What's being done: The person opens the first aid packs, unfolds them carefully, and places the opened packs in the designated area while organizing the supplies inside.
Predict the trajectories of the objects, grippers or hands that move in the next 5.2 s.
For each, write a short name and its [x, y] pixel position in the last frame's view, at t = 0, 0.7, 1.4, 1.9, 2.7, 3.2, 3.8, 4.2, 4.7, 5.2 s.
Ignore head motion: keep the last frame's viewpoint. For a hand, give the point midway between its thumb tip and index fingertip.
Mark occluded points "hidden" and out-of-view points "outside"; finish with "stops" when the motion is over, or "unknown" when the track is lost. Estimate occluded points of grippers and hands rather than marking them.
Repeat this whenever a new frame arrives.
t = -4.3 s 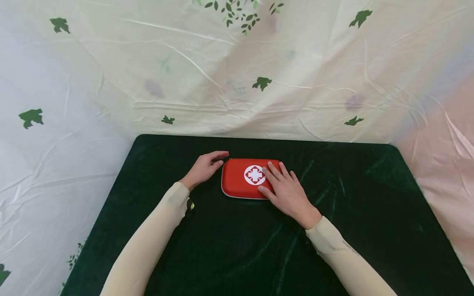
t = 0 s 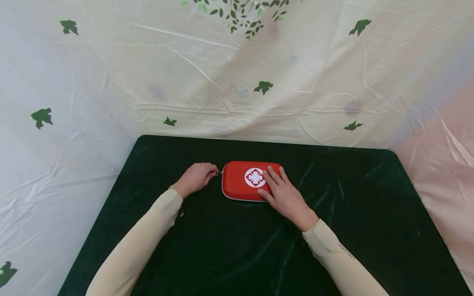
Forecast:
left hand: [218, 175] [218, 180] [217, 183] [218, 184] [218, 190] [218, 193] [219, 197] [220, 199] [223, 204] [228, 207]

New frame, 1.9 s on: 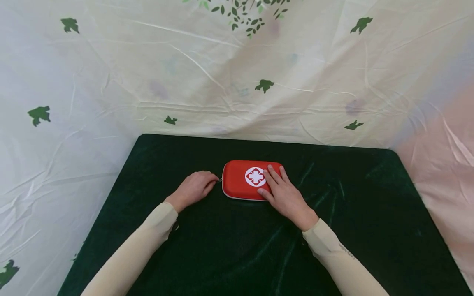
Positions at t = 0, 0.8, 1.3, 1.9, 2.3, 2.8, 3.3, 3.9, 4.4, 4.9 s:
left hand: [218, 183] [218, 189] [219, 192] [220, 196] [221, 198] [224, 203] [228, 206] [236, 208] stops

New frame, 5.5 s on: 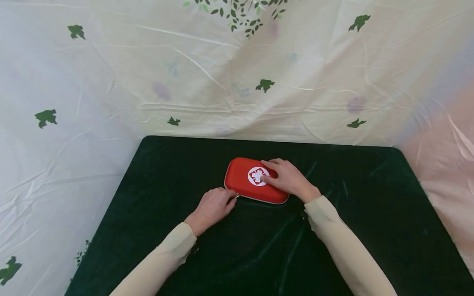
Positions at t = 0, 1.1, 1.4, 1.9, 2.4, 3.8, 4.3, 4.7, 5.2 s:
red zippered first aid case: [257, 180] [261, 185] stops
left hand: [238, 200] [236, 179] [238, 176] [240, 176] [239, 177] [236, 188] [237, 192] [237, 195] [237, 200]
right hand: [264, 170] [273, 190] [273, 194] [274, 196] [269, 188] unknown

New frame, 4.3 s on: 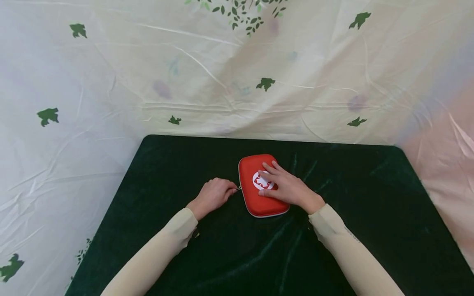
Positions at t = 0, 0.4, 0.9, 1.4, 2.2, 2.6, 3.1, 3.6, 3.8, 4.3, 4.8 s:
left hand: [238, 191] [238, 193] [237, 198] [239, 204] [244, 214] [246, 218] [249, 221] [249, 221] [250, 217] [252, 219] [251, 214]

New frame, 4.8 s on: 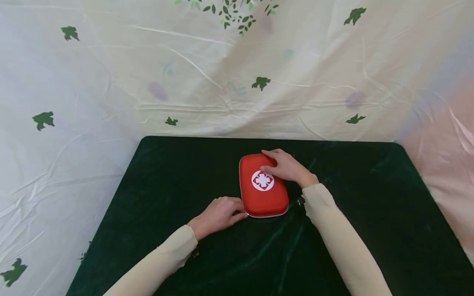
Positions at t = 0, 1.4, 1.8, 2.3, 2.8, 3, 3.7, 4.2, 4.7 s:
red zippered first aid case: [263, 185] [270, 183] stops
left hand: [248, 215] [236, 180] [238, 172] [242, 167] [243, 168] [243, 168] [240, 171] [238, 174] [236, 177]
right hand: [265, 161] [299, 183] [302, 193] [304, 198] [290, 183] [279, 182] [271, 185] unknown

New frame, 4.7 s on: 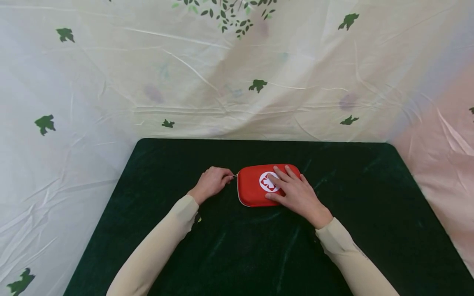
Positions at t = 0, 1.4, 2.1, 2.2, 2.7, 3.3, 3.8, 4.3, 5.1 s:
left hand: [234, 178] [233, 189] [234, 195] [234, 196] [234, 200] [236, 203] [237, 206] [240, 210] [245, 215]

